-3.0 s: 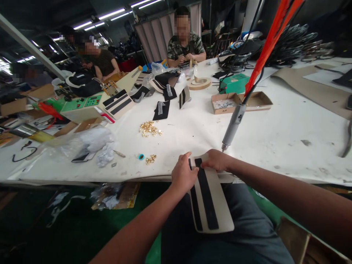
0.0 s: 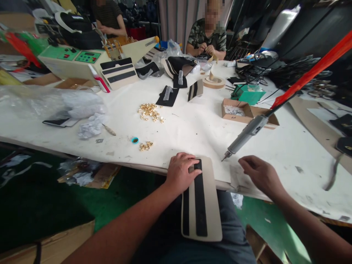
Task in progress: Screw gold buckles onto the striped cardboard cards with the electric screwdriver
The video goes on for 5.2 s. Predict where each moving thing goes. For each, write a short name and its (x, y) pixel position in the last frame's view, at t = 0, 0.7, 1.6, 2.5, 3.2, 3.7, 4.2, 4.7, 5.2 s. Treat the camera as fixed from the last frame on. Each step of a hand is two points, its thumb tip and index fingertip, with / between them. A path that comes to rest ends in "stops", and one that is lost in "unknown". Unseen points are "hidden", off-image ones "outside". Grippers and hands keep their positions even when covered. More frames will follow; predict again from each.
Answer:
grey electric screwdriver: (246, 135) (246, 135) (246, 135) (225, 140) (222, 140) (220, 139) (223, 140) (241, 138) (262, 136)
right hand: (240, 161)/(239, 163) (201, 166)/(201, 169) (242, 148)/(248, 150) (203, 142)/(206, 145) (198, 145)/(202, 151) (196, 147)/(202, 152) (197, 151)/(203, 156) unknown

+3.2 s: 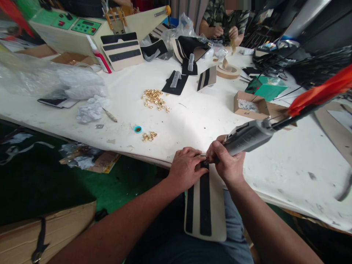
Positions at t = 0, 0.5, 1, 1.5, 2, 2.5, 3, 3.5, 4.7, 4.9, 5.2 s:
beige card with black stripes: (205, 201) (206, 200) (206, 199) (207, 200) (207, 197) (208, 198) (210, 201) (199, 202) (167, 187) (180, 189) (193, 196)
grey electric screwdriver: (244, 139) (241, 137) (244, 140) (266, 139) (294, 138) (292, 147) (282, 140) stops
small gold buckle: hidden hidden hidden hidden hidden hidden hidden hidden (176, 164) (182, 172) (198, 179)
left hand: (207, 170)/(208, 160) (209, 170)/(207, 163) (209, 169)/(207, 160) (208, 170)/(208, 162) (207, 169)/(208, 160) (205, 168)/(207, 159) (207, 169)/(209, 160) (174, 179)/(186, 171) (163, 179)/(167, 176) (178, 184)/(180, 180) (194, 192)/(191, 182)
right hand: (213, 141)/(215, 149) (209, 144)/(215, 150) (210, 148)/(216, 154) unknown

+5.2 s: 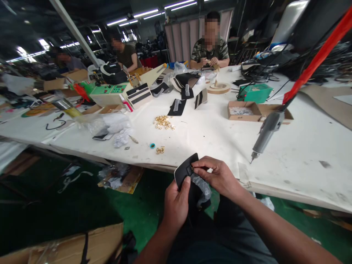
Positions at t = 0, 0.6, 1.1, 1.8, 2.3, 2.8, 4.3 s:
beige card with black stripes: (191, 182) (219, 182) (231, 178) (217, 179) (209, 181) (229, 207) (225, 195)
small gold buckle: (192, 168) (223, 168) (237, 167) (216, 167) (206, 169) hidden hidden
left hand: (190, 177)/(191, 175) (219, 177)/(217, 174) (231, 175)/(230, 173) (219, 182)/(220, 174) (223, 200)/(214, 177) (216, 177)/(210, 168) (226, 175)/(222, 167)
right hand: (195, 169)/(192, 168) (227, 172)/(225, 174) (240, 172)/(239, 173) (220, 171)/(217, 171) (206, 193)/(205, 171) (227, 183)/(220, 177) (231, 177)/(229, 180)

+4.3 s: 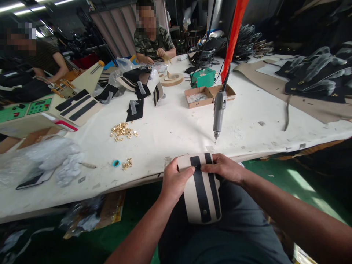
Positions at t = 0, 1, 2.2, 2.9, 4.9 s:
left hand: (196, 168)/(191, 161) (190, 165)/(189, 158) (192, 165)/(193, 158) (190, 164)/(191, 159) (193, 164)/(192, 160)
right hand: (201, 168)/(201, 171) (198, 162)/(199, 163) (197, 161)/(197, 161) (212, 122)/(213, 128) unknown

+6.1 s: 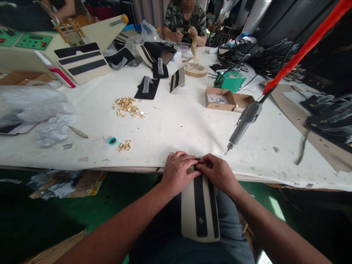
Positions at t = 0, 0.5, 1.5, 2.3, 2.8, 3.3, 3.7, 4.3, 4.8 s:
grey electric screwdriver: (244, 124) (244, 124) (234, 139) (230, 140) (233, 141) (230, 141) (237, 142) (227, 139) (237, 134)
right hand: (198, 165)/(200, 167) (214, 157)/(214, 161) (206, 145)/(208, 153) (201, 149)/(206, 157) (200, 151)/(205, 155) (198, 152)/(204, 155) (205, 152)/(210, 158) (197, 151)/(205, 157) (206, 149)/(210, 151)

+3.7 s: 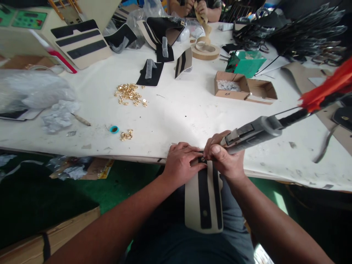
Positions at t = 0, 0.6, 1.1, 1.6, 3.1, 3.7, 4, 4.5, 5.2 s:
beige card with black stripes: (203, 195) (203, 194) (202, 192) (204, 190) (205, 188) (206, 185) stops
grey electric screwdriver: (249, 135) (237, 130) (250, 125) (257, 116) (255, 113) stops
left hand: (205, 165)/(203, 156) (205, 163)/(203, 157) (205, 163)/(204, 156) (204, 164)/(203, 155) (203, 164)/(202, 152) (202, 160)/(204, 151) (203, 161)/(205, 151) (203, 160)/(205, 151) (200, 161)/(202, 146)
right hand: (209, 145)/(215, 151) (201, 144)/(210, 150) (212, 142)/(216, 144) (244, 116)/(242, 119) (207, 162)/(208, 163) (213, 169)/(212, 171) (215, 176)/(215, 179) (217, 176)/(217, 180) (230, 160)/(229, 161)

